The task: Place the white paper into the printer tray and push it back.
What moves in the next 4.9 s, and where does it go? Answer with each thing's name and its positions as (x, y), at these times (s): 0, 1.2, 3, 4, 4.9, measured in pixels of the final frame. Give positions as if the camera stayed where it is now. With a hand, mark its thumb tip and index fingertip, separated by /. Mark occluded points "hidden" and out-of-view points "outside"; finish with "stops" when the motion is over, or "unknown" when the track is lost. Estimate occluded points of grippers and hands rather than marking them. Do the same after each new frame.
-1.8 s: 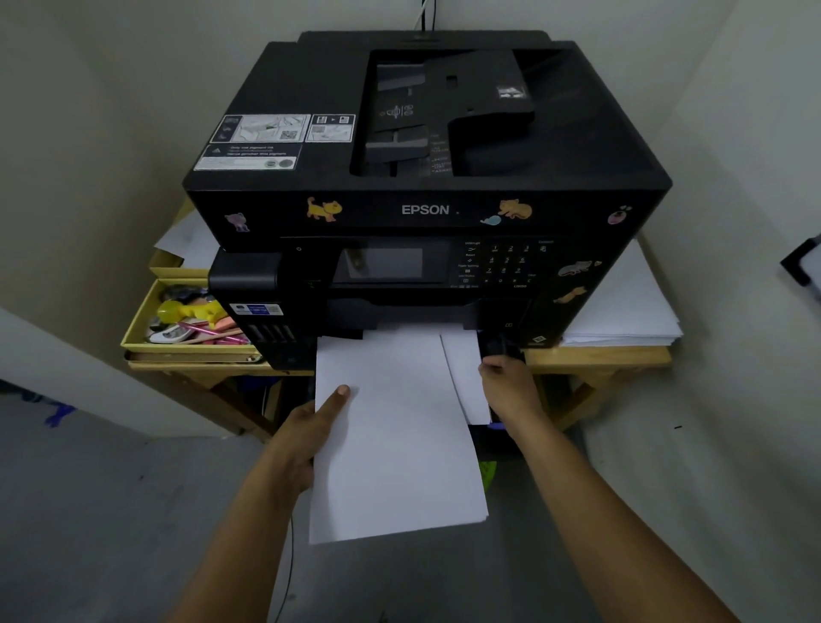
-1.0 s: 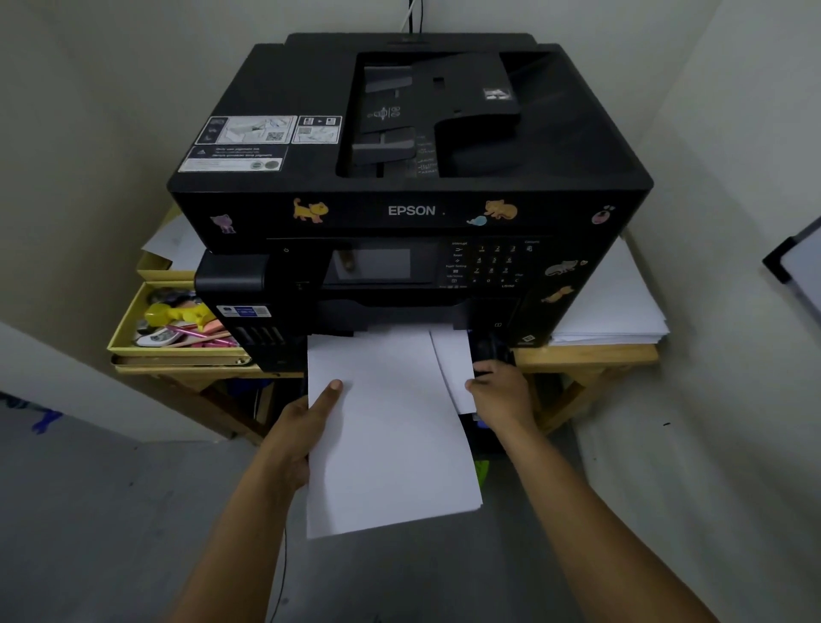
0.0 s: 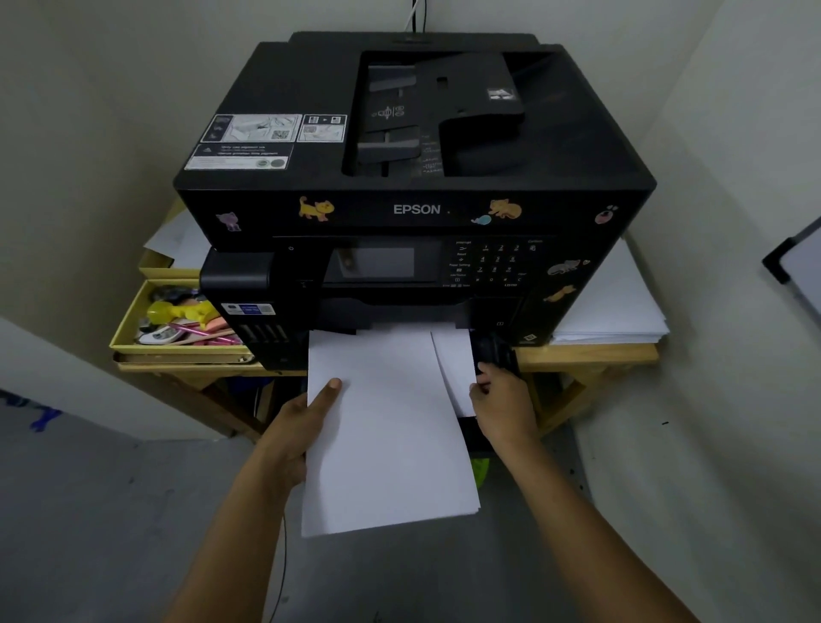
thick stack of white paper: (386, 429) (219, 507) (302, 548) (368, 481) (368, 470)
thin stack of white paper: (453, 362) (413, 363) stops
black printer paper tray: (475, 437) (410, 438) (412, 437) (421, 435) (418, 432)
left hand: (342, 380)/(344, 393) (178, 465)/(196, 491) (306, 519)/(314, 507) (358, 460)/(355, 451) (354, 458)/(354, 437)
right hand: (476, 384)/(480, 362) (443, 441)/(456, 410) (449, 453)/(470, 422) (458, 456)/(477, 424) (444, 455)/(472, 423)

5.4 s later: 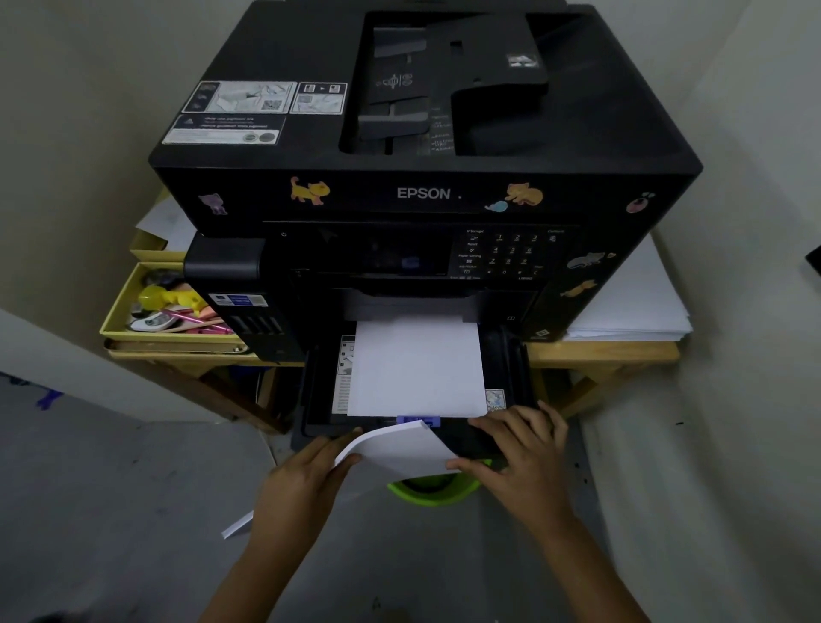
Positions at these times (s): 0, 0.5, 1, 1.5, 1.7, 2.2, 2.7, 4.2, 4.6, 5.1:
thick stack of white paper: (368, 473) (367, 472) (363, 476) (372, 411) (374, 395) (378, 371) (382, 358) (383, 355) (384, 358) (387, 374)
black printer paper tray: (417, 434) (413, 437) (418, 438) (422, 372) (421, 354) (436, 331) (441, 316) (450, 306) (443, 302) (442, 296)
left hand: (353, 455)/(352, 435) (351, 457)/(354, 431) (347, 460)/(349, 424) (356, 397)/(351, 392) (358, 382)/(350, 383) (361, 357)/(355, 347) (363, 345)/(359, 332) (364, 334)/(354, 332) (372, 340)/(359, 346) (382, 353)/(366, 341)
right hand: (448, 458)/(478, 423) (449, 460)/(477, 426) (469, 456)/(478, 422) (467, 394)/(475, 370) (466, 380)/(475, 357) (465, 361)/(495, 347) (466, 344)/(491, 358) (465, 330)/(487, 347) (465, 331)/(482, 344) (468, 332)/(476, 338)

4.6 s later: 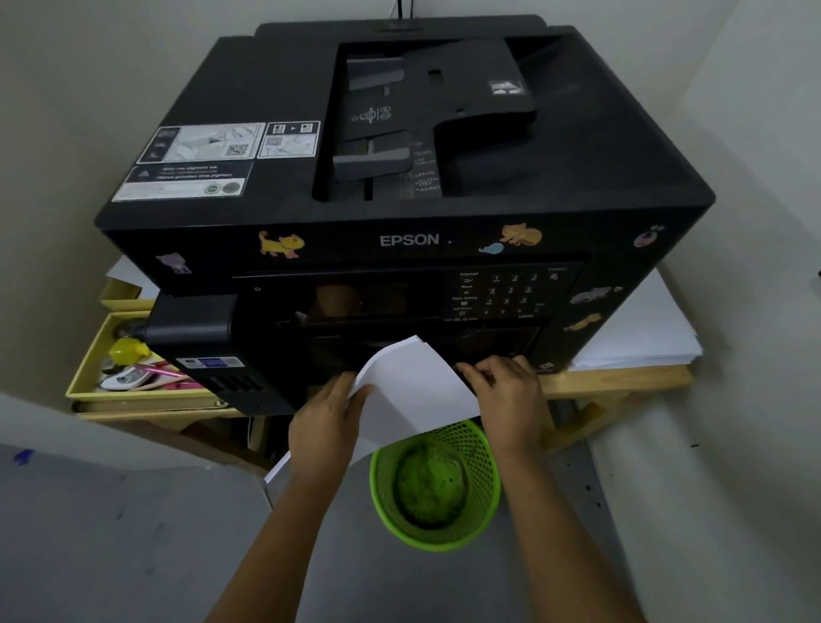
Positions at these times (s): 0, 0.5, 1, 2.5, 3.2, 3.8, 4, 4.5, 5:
thick stack of white paper: (378, 406) (382, 425) (377, 475) outside outside outside outside outside outside
left hand: (364, 388)/(350, 395) (375, 403)/(358, 390) (364, 455)/(363, 420) outside outside outside outside outside outside
right hand: (464, 369)/(483, 383) (467, 373)/(476, 378) (502, 384)/(503, 363) outside outside outside outside outside outside

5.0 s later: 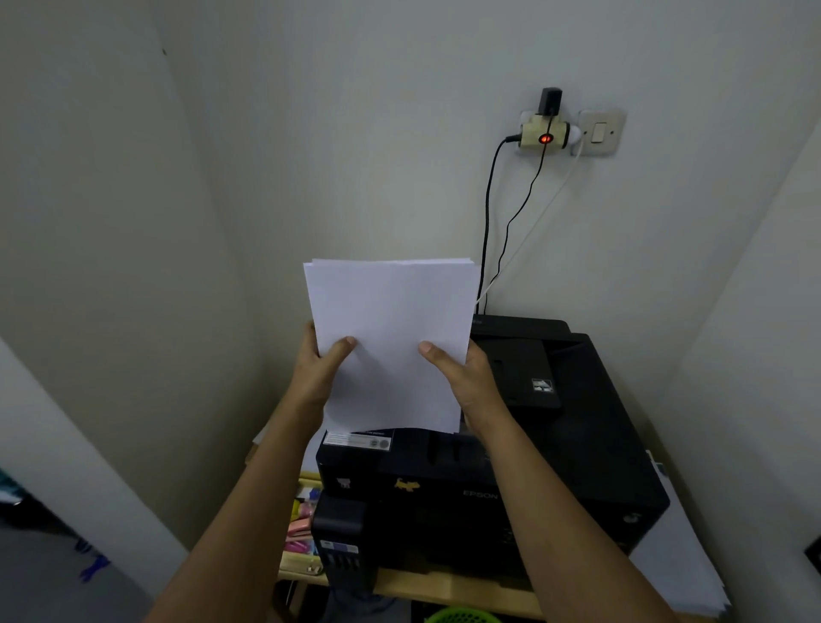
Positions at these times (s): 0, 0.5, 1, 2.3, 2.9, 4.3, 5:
thick stack of white paper: (391, 346) (387, 347) (387, 354) (371, 357) (380, 372) outside outside
left hand: (355, 337)/(335, 317) (353, 334)/(337, 323) (345, 317)/(329, 299) (333, 356)/(316, 332) (334, 360)/(335, 352) (326, 612)/(334, 598) outside
right hand: (425, 344)/(429, 330) (418, 353)/(429, 330) (420, 361)/(430, 326) (413, 375)/(423, 339) (422, 380)/(422, 346) (443, 596)/(436, 596) (476, 557)/(476, 556)

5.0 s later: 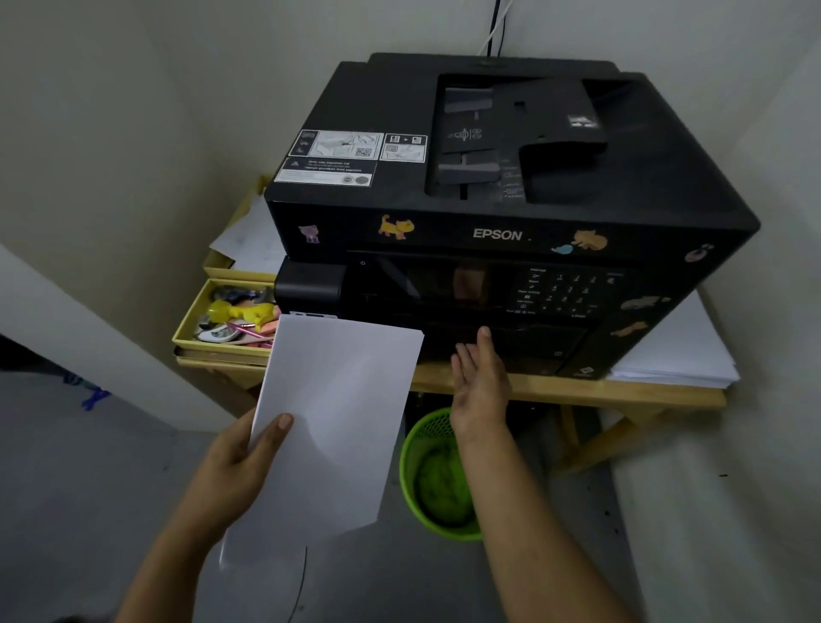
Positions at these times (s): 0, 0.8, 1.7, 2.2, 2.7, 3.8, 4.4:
thick stack of white paper: (328, 430) (321, 411) (318, 407) (321, 404) (319, 406) (332, 398) (360, 388)
black printer paper tray with blue guides: (475, 360) (472, 356) (471, 352) (470, 353) (472, 385) (495, 474) (724, 465)
left hand: (282, 420)/(296, 406) (280, 399)/(292, 390) (277, 388)/(288, 380) (280, 387)/(292, 380) (267, 387)/(281, 382) (275, 366)/(289, 362) (294, 355)/(307, 342)
right hand: (481, 332)/(478, 341) (484, 340)/(470, 340) (483, 338)/(469, 341) (486, 354)/(473, 352) (486, 394)/(472, 383) (491, 463)/(479, 450) (538, 438)/(542, 450)

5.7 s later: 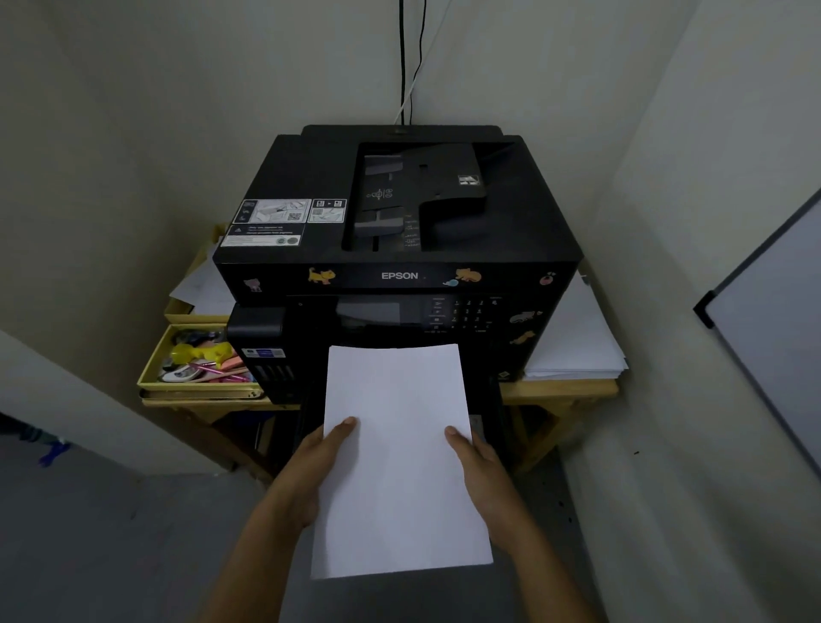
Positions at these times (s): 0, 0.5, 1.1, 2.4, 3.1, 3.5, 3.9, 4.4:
thick stack of white paper: (399, 456) (400, 457) (404, 424) (404, 411) (403, 404) (404, 403) (404, 404) (403, 396)
left hand: (357, 419)/(357, 420) (353, 419)/(362, 433) (358, 392)/(354, 408) (354, 374)/(350, 384) (351, 363)/(347, 370) (353, 369)/(357, 375) (351, 379)/(356, 378) (348, 383)/(350, 388)
right hand: (450, 429)/(450, 421) (445, 430)/(447, 423) (445, 402)/(439, 403) (443, 388)/(438, 387) (440, 369)/(437, 367) (441, 366)/(439, 367) (449, 394)/(442, 395) (444, 386)/(441, 386)

